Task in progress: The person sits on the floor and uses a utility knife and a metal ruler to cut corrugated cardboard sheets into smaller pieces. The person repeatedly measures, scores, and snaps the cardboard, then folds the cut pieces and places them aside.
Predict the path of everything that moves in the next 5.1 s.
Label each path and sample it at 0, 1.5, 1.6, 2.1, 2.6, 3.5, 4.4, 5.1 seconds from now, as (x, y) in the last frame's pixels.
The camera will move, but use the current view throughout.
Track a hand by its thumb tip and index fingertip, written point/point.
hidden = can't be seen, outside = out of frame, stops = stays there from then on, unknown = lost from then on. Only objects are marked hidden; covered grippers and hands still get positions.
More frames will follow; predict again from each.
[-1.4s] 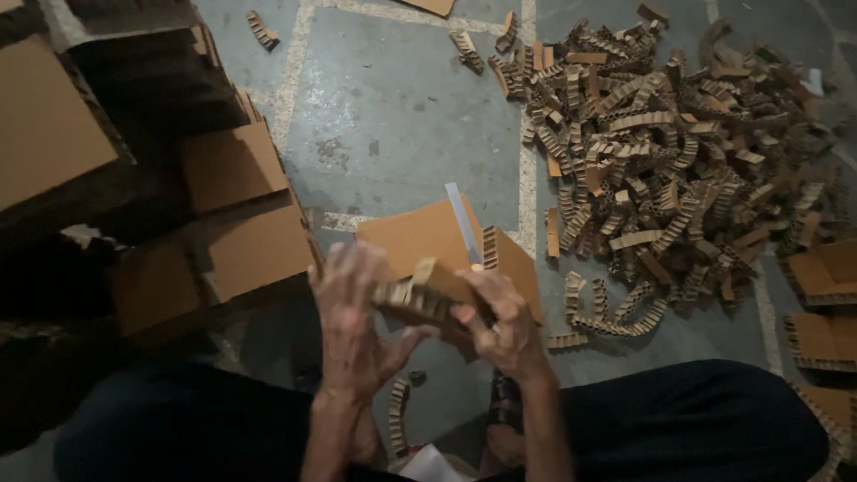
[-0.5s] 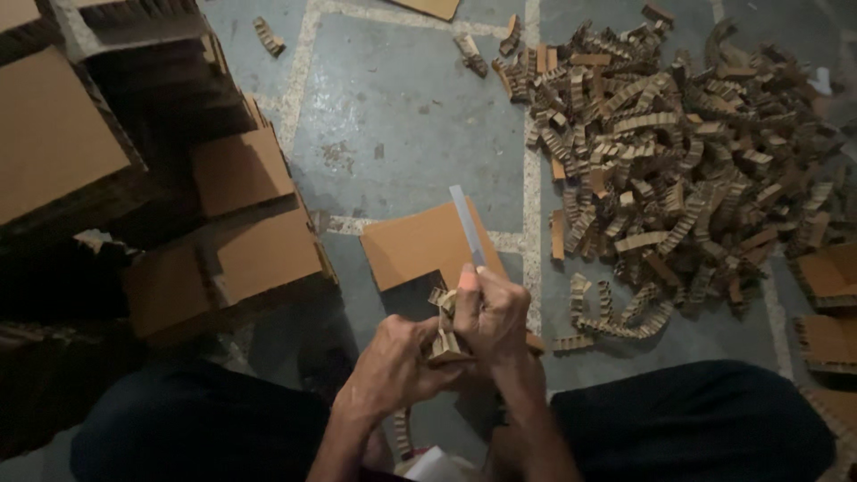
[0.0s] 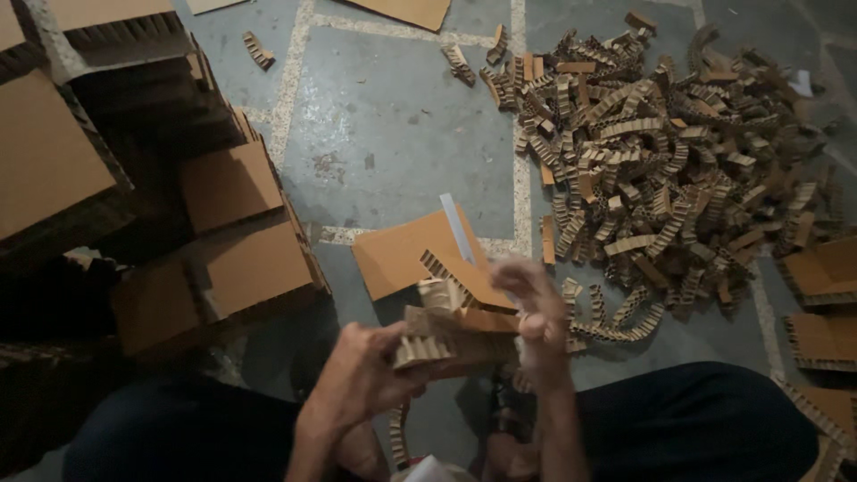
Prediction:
folded honeycomb cardboard piece: (449, 345) (433, 358) (433, 357) (442, 358) (452, 325) (465, 310) (446, 357) (454, 370)
short cardboard offcut strip: hidden (483, 325) (496, 315) (542, 299) hidden hidden hidden hidden
left hand: (435, 374)/(433, 337) (410, 380)/(407, 341) (407, 382)/(406, 339) (421, 371)/(426, 332) (442, 330)/(426, 309) (458, 370)/(460, 335) (449, 351)/(439, 336) (456, 377)/(460, 347)
right hand: (536, 330)/(503, 280) (484, 333)/(509, 334) (506, 323)/(502, 327) (512, 320)/(555, 255) (480, 321)/(477, 293) (502, 296)/(485, 273) (455, 335)/(460, 301) (521, 300)/(512, 314)

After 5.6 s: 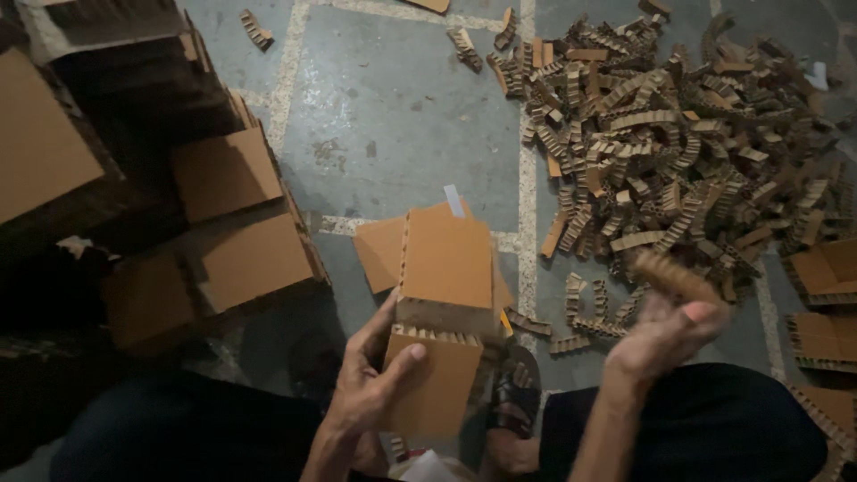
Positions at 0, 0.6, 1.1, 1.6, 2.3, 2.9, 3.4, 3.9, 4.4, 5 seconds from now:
folded honeycomb cardboard piece: (439, 321) (375, 293) (240, 237) (234, 230) stops
L-shaped cardboard sheet: (386, 249) (386, 249) (386, 249) (386, 249) (386, 249) (431, 227) (434, 234) (439, 235) (443, 246) (446, 253)
metal ruler: (454, 202) (454, 202) (454, 202) (454, 202) (454, 202) (469, 239) (470, 244) (459, 215) stops
yellow utility knife: (505, 321) (505, 321) (505, 321) (505, 321) (485, 273) (507, 278) (505, 281) (508, 305) (445, 249) (434, 229)
curved honeycomb cardboard strip: (429, 242) (429, 242) (429, 242) (429, 242) (444, 175) (436, 145) stops
straight cardboard offcut strip: (676, 278) (684, 223) stops
left hand: (419, 346)/(404, 289) (363, 347)/(338, 301) (266, 341)/(215, 343) (331, 323)/(301, 328) (419, 186)/(357, 173) (388, 248)/(355, 240) (387, 240)/(355, 233) (431, 267)/(392, 199) (409, 267)/(405, 212) (411, 271)/(406, 208)
right hand: (705, 308)/(695, 285) (466, 304)/(454, 292) (274, 191)/(288, 157) (328, 190)/(340, 164) (481, 275)/(490, 258) (480, 284)/(503, 266) (477, 291)/(497, 279) (491, 270)/(501, 268) (446, 252)/(447, 255) (436, 243)/(443, 242)

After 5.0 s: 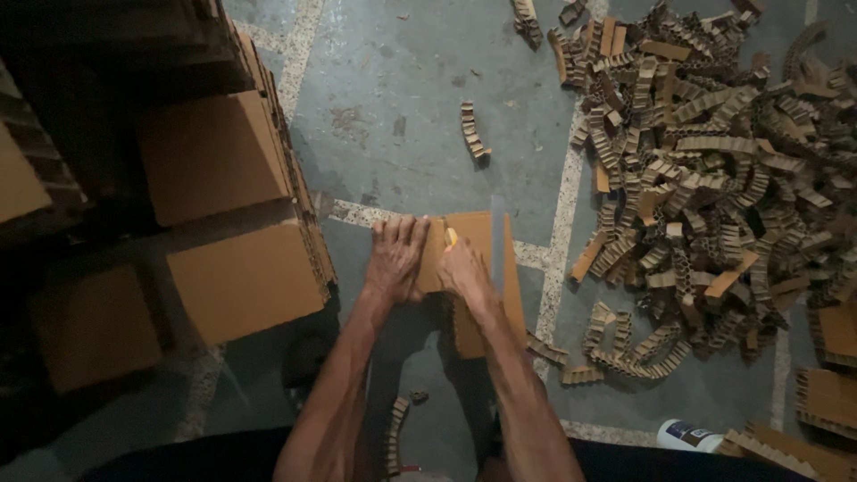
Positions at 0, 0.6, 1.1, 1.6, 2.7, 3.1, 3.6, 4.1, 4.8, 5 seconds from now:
metal ruler: (498, 257) (498, 257) (502, 297) (468, 310) (463, 312) (463, 307) stops
yellow utility knife: (451, 241) (457, 299) (495, 337) (475, 362) (485, 365) stops
left hand: (417, 283)/(423, 214) (416, 291)/(421, 221) (428, 311)/(436, 228) (449, 305)/(439, 224) (449, 313)/(439, 226) (449, 311)/(440, 226) (448, 311)/(437, 226) (448, 311)/(438, 226) (449, 312)/(426, 222) (450, 313)/(416, 220)
right hand: (448, 251)/(455, 248) (453, 320)/(455, 318) (485, 339)/(502, 313) (468, 362)/(479, 340) (471, 364)/(477, 356) stops

